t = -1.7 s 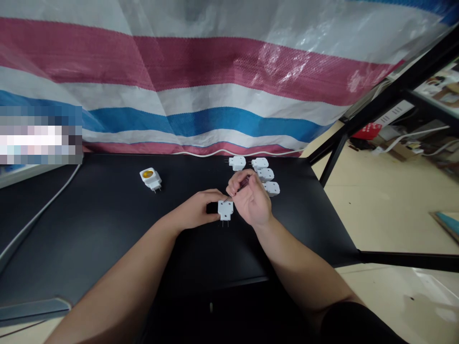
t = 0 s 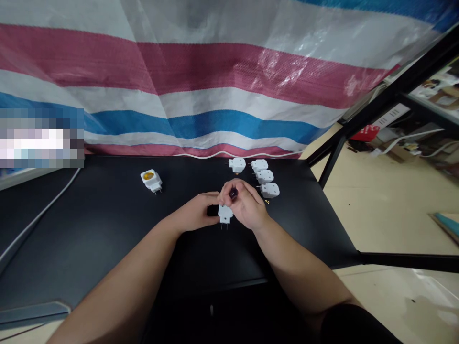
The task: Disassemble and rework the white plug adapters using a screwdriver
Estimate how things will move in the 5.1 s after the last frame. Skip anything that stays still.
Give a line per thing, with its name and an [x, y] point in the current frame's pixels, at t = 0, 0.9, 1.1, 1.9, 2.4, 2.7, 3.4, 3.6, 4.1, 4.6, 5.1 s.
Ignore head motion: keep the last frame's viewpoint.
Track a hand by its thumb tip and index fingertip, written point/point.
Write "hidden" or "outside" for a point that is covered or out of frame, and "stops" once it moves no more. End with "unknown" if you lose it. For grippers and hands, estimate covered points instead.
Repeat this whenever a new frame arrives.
small dark-handled screwdriver: [232, 195] [233, 195] [232, 195] [238, 192] [230, 203] [228, 205] [226, 207] [229, 206] stops
right hand: [238, 183]/[224, 193] [240, 184]/[222, 188] [233, 196]/[232, 192] [248, 179]/[239, 188] [231, 199]/[229, 201] [226, 204]/[223, 204] [224, 210]/[225, 204] [231, 194]/[220, 205] [240, 189]/[225, 203] [238, 198]/[228, 203] [235, 199]/[231, 199]

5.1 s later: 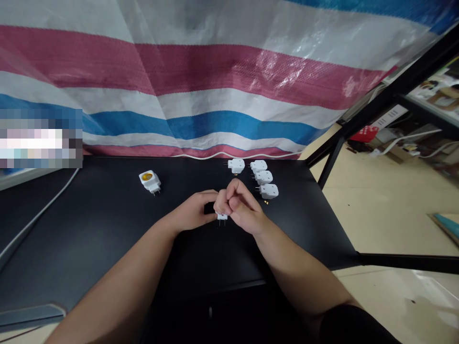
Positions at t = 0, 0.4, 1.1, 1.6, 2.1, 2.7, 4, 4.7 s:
left hand: [221, 216]/[222, 213] [221, 216]/[224, 212] [221, 215]/[221, 215] [222, 215]/[223, 212] [219, 215]/[228, 207] stops
right hand: [233, 200]/[229, 200] [234, 200]/[229, 199] [234, 193]/[221, 208] [236, 187]/[225, 206] [239, 187]/[229, 192] [240, 190]/[230, 193] [240, 187]/[232, 191] [237, 187]/[233, 192]

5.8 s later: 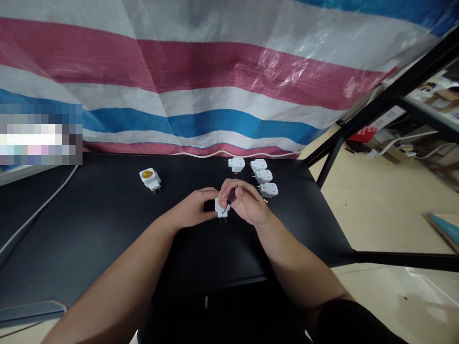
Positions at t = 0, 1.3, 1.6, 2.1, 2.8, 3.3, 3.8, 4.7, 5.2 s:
white plug adapter body with prongs: [222, 211] [213, 199] [213, 197] [218, 190] [214, 194] [214, 196] [212, 197] [207, 195] [210, 200]
white plug adapter cover: [222, 207] [213, 196] [213, 194] [219, 187] [216, 191] [216, 193] [214, 194] [208, 192] [211, 197]
small dark-handled screwdriver: [230, 199] [220, 228] [220, 228] [220, 228] [220, 228] [220, 228] [220, 228] [226, 225] [231, 184]
left hand: [219, 214]/[223, 210] [208, 202]/[219, 187] [208, 199]/[217, 182] [204, 193]/[211, 181] [215, 203]/[215, 187] [214, 203]/[215, 190] [217, 208]/[216, 191] [214, 201]/[207, 191] [217, 206]/[218, 190]
right hand: [235, 190]/[226, 198] [220, 191]/[221, 191] [222, 201]/[214, 194] [216, 196]/[219, 182] [216, 204]/[215, 188] [217, 205]/[216, 191] [214, 206]/[217, 195] [216, 224]/[216, 215] [234, 183]/[238, 176]

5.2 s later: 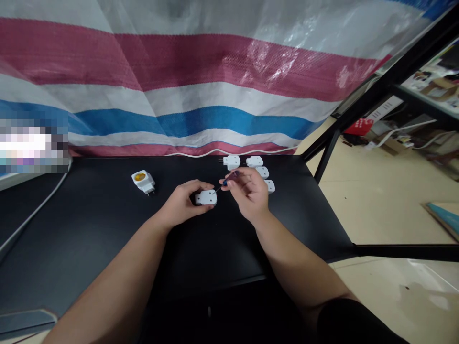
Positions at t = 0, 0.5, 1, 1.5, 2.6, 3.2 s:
white plug adapter body with prongs: [206, 200] [210, 204] [212, 206] stops
white plug adapter cover: [207, 197] [210, 201] [212, 203] [213, 206] [213, 203] [193, 184]
small dark-handled screwdriver: [224, 183] [224, 184] [225, 189] [226, 189] [238, 184] [238, 195]
left hand: [213, 205]/[213, 189] [215, 210]/[219, 196] [218, 214]/[221, 199] [219, 216]/[220, 204] [220, 213]/[223, 198] [200, 190]/[197, 178]
right hand: [227, 181]/[231, 174] [222, 189]/[222, 176] [222, 192]/[219, 184] [223, 192]/[226, 186] [268, 158]/[256, 172] [236, 170]/[231, 170]

